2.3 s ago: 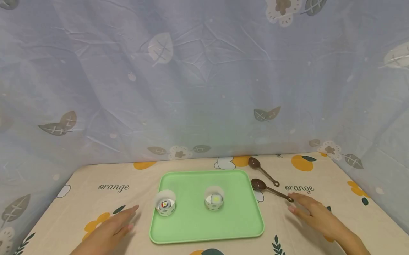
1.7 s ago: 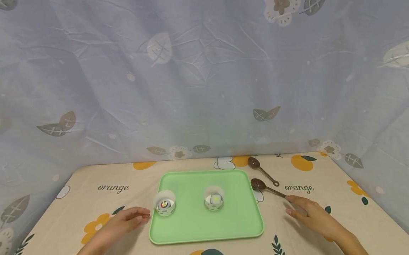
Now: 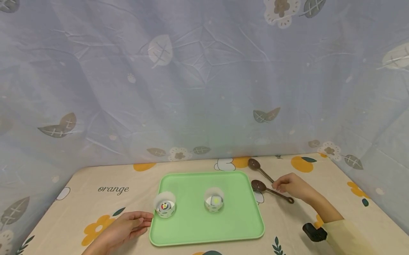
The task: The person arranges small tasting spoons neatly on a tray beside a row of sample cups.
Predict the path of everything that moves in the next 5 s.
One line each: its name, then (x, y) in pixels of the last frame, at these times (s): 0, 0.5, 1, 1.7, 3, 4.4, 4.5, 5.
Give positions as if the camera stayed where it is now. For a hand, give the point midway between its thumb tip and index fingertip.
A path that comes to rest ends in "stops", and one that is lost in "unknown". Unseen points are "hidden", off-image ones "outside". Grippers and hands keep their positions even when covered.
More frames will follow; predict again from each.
brown plastic spoon: (269, 191) (269, 191) (269, 192) (270, 194) (257, 197) (237, 209) stops
right hand: (266, 186) (267, 189) (266, 192) (267, 193) (252, 193) (233, 203) stops

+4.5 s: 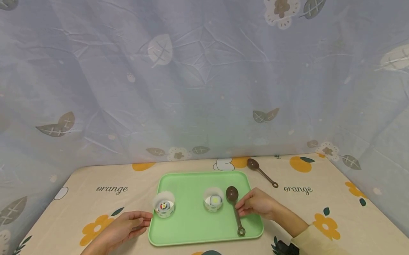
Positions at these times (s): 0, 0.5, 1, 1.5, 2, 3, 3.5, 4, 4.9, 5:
right hand: (232, 204) (230, 205) (231, 205) (230, 203) (230, 203) (239, 192) (247, 181) (255, 173) (261, 167) (260, 168)

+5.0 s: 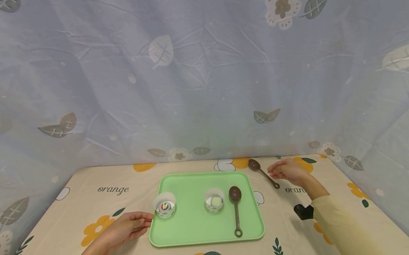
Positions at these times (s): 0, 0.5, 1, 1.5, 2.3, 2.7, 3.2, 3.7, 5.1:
brown plastic spoon: (262, 172) (262, 172) (262, 172) (262, 174) (260, 175) (262, 176) (264, 174) (264, 172) (252, 174)
right hand: (262, 168) (261, 167) (260, 171) (258, 174) (255, 176) (257, 176) (260, 174) (260, 172) (248, 173)

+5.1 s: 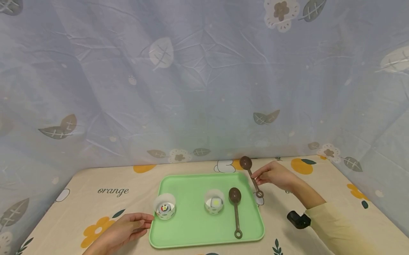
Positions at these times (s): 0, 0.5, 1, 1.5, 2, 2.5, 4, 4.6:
brown plastic spoon: (251, 175) (244, 178) (236, 181) (228, 185) (218, 189) (206, 196) (188, 213) (187, 214)
right hand: (248, 174) (242, 178) (234, 180) (225, 185) (216, 189) (204, 195) (185, 214) (183, 217)

